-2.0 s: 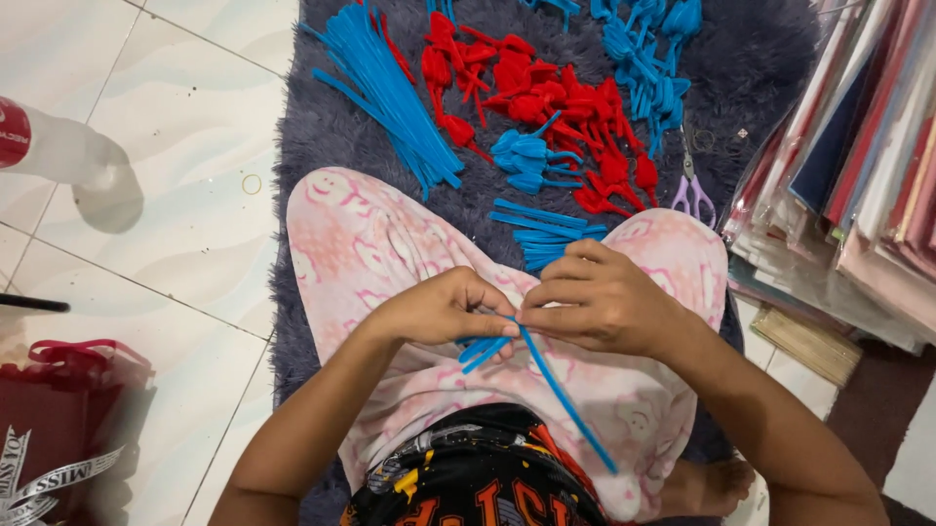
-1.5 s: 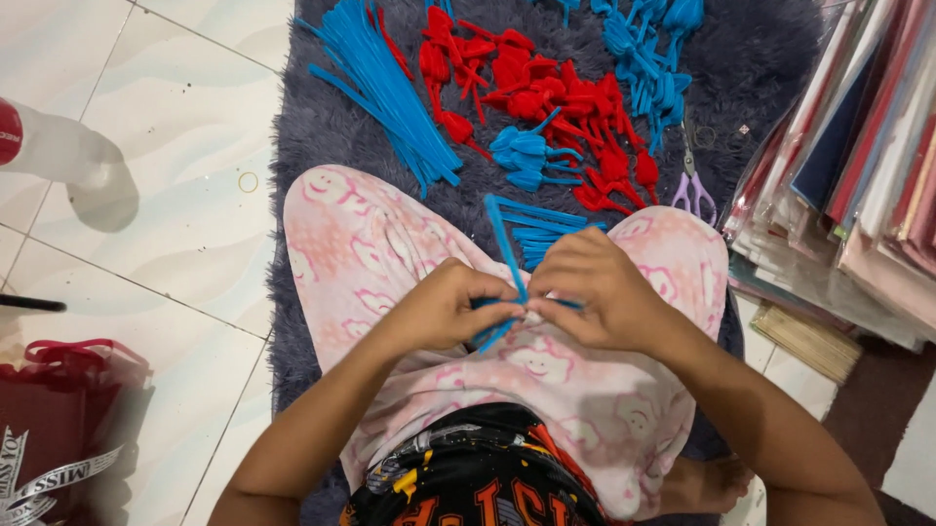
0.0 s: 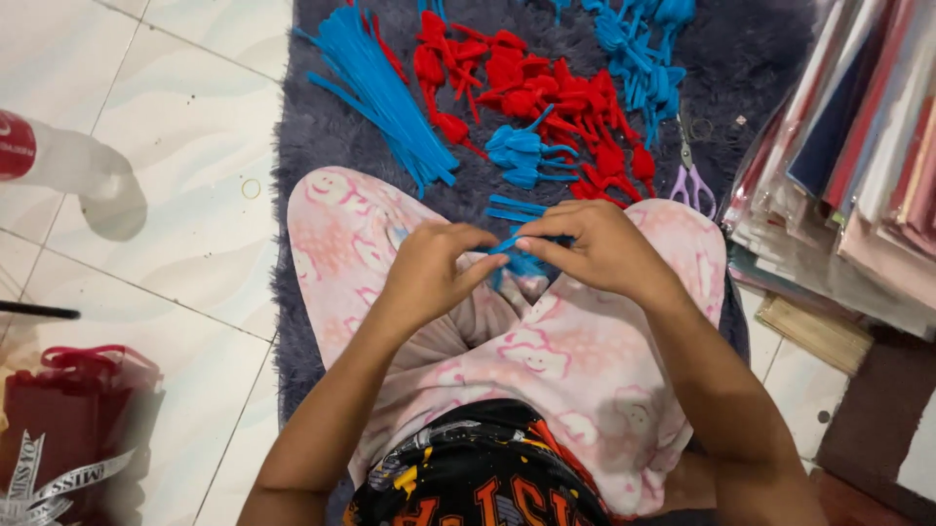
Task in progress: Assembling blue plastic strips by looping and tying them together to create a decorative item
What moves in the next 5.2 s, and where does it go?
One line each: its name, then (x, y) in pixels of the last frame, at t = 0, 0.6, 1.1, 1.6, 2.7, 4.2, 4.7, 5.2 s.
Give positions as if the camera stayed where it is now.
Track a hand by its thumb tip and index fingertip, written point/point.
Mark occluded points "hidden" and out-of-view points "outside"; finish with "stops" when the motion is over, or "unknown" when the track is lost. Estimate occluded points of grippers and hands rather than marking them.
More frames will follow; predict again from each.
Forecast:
blue pipe cleaner petal piece: (509, 251) (494, 242) (502, 230) (507, 226) (506, 222) (515, 305) (510, 320) (505, 314)
left hand: (499, 261)/(496, 248) (490, 230)/(491, 227) (500, 225)/(508, 215) (497, 230)/(507, 220) (507, 218)/(529, 229) (524, 310)/(516, 340) (526, 321)/(520, 346) (518, 313)/(511, 342)
right hand: (526, 246)/(517, 244) (511, 253)/(496, 251) (507, 247)/(501, 253) (514, 243)/(508, 253) (499, 256)/(514, 281) (534, 300)/(523, 291) (517, 302)/(541, 315) (518, 291)/(542, 306)

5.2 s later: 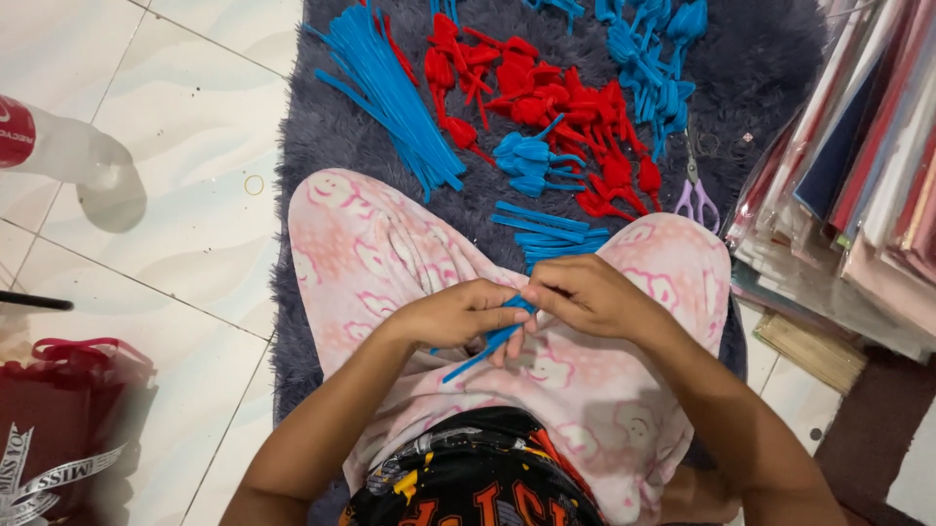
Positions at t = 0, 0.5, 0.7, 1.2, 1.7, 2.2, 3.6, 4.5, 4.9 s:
blue pipe cleaner petal piece: (513, 313) (524, 323) (524, 319) (495, 213) (506, 213) (509, 229) (516, 304) (531, 299) (532, 293)
left hand: (526, 312)/(518, 341) (536, 330)/(528, 357) (534, 324)/(526, 350) (502, 206)/(527, 214) (513, 212)/(538, 203) (503, 214)/(506, 212) (512, 323)/(523, 316) (534, 303)/(519, 328) (538, 305)/(512, 331)
right hand: (528, 291)/(550, 306) (537, 310)/(575, 324) (539, 302)/(562, 312) (516, 239)/(503, 253) (516, 237)/(502, 263) (522, 244)/(532, 275) (534, 311)/(562, 323) (543, 313)/(531, 282) (539, 310)/(529, 273)

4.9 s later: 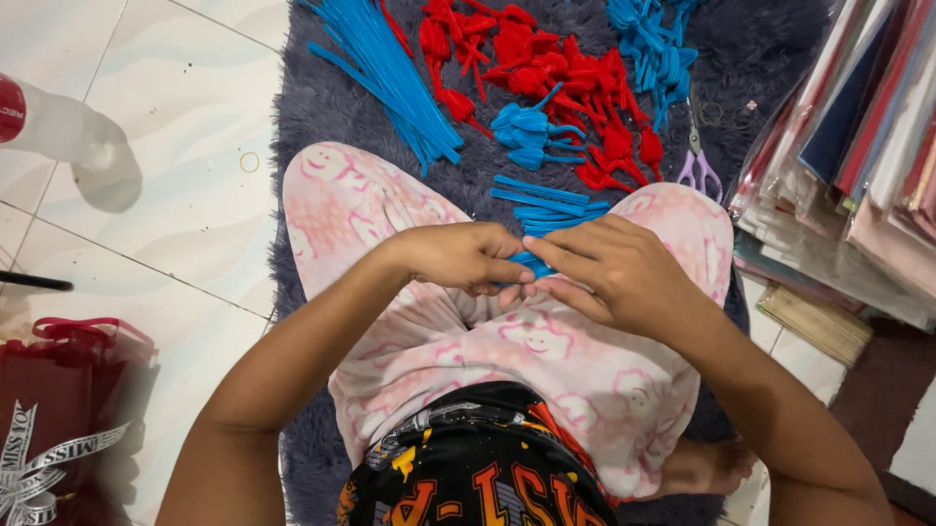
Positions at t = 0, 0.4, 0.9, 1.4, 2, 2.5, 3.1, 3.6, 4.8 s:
blue pipe cleaner petal piece: (531, 266) (528, 262) (520, 268) (530, 257) (531, 242) (549, 268) (549, 226) (575, 277) (538, 206)
left hand: (537, 278)/(511, 305) (532, 278)/(515, 304) (533, 279)/(517, 303) (535, 267)/(510, 287) (519, 243)/(506, 264) (529, 277)/(513, 291) (538, 231)/(523, 261) (550, 292)/(537, 303) (527, 212)/(534, 247)
right hand: (538, 282)/(528, 245) (543, 274)/(529, 241) (539, 273)/(527, 244) (548, 252)/(550, 247) (569, 249)/(567, 251) (586, 235)/(587, 231) (557, 272)/(562, 269) (576, 256)/(578, 254) (543, 217)/(543, 213)

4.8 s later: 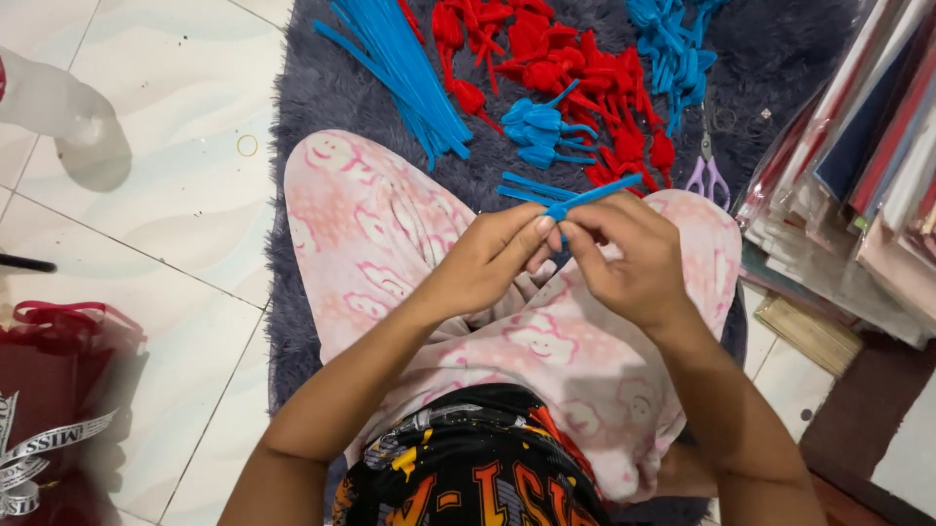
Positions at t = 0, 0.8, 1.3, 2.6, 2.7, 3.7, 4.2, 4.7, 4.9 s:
blue pipe cleaner petal piece: (557, 213) (545, 261) (556, 290) (572, 281) (574, 285) (576, 241) (573, 205) (548, 230) (553, 216)
left hand: (546, 220)/(550, 255) (539, 248)/(540, 278) (555, 277)/(546, 304) (559, 288)/(550, 324) (560, 294)/(538, 332) (540, 248)/(565, 220) (562, 252)/(544, 193) (567, 244)/(571, 218) (565, 226)/(558, 212)
right hand: (561, 225)/(561, 221) (589, 227)/(571, 235) (602, 273)/(568, 264) (574, 283)/(574, 278) (572, 285)/(574, 280) (576, 248)/(580, 258) (598, 215)/(597, 200) (569, 262)/(558, 270) (559, 253)/(560, 279)

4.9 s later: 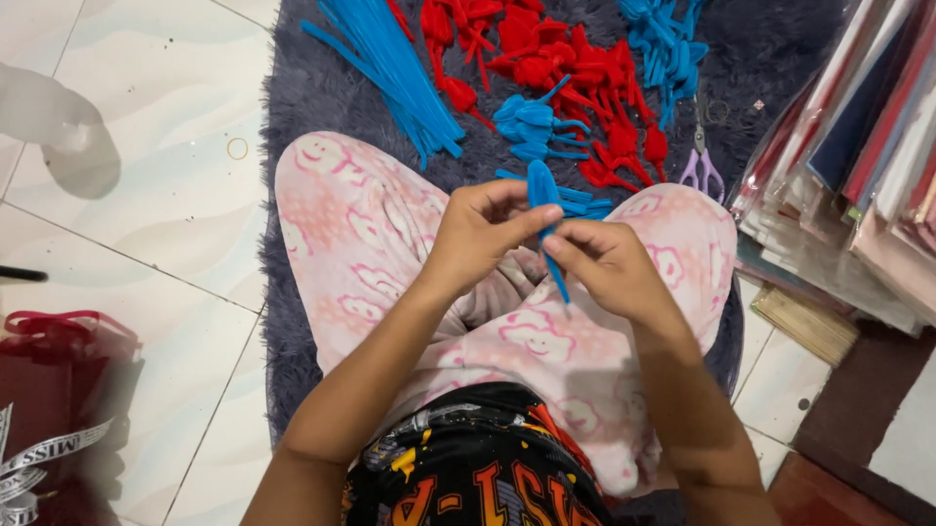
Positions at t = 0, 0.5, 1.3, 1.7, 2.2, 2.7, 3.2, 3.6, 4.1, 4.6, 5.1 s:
left hand: (558, 218)/(551, 203) (555, 194)/(555, 218) (543, 192)/(536, 225) (541, 224)/(499, 242) (547, 211)/(548, 242) (548, 232)/(545, 229) (544, 212)/(529, 234) (553, 212)/(541, 217) (548, 201)/(542, 202) (555, 217)/(548, 226) (551, 213)/(549, 209)
right hand: (553, 246)/(554, 272) (543, 231)/(544, 262) (542, 221)/(536, 233) (542, 236)/(545, 227) (554, 229)/(547, 249) (551, 224)/(536, 229) (551, 222)/(540, 224) (556, 221)/(545, 242) (558, 213)/(545, 230) (556, 218)/(539, 215) (554, 222)/(538, 222)

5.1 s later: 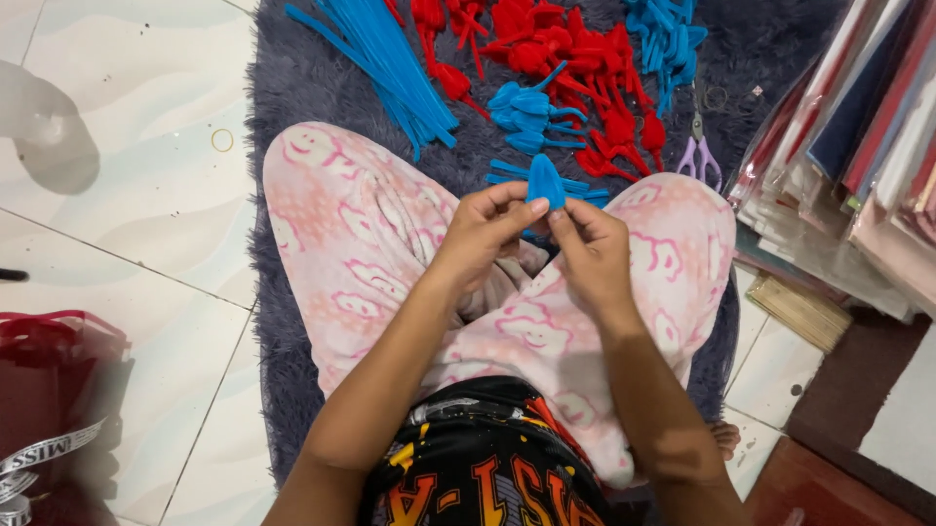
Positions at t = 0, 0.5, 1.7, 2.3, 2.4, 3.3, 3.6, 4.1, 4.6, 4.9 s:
blue pipe cleaner petal piece: (546, 187) (545, 206) (551, 219) (557, 231) (555, 233) (548, 254) (548, 251) (534, 216) (532, 227) (535, 225)
left hand: (548, 204)/(545, 199) (544, 219)/(538, 218) (537, 238)/(539, 232) (543, 251)/(542, 248) (540, 254)/(540, 246) (531, 266)/(534, 260) (530, 268)/(534, 262) (517, 234)/(523, 229) (523, 199)/(525, 207) (522, 195)/(521, 209)
right hand: (550, 213)/(534, 213) (551, 222)/(558, 228) (547, 237)/(553, 240) (568, 248)/(570, 245) (553, 244)/(560, 243) (550, 258)/(561, 263) (544, 258)/(561, 264) (539, 245)/(527, 206) (533, 245)/(525, 245) (540, 241)/(539, 257)

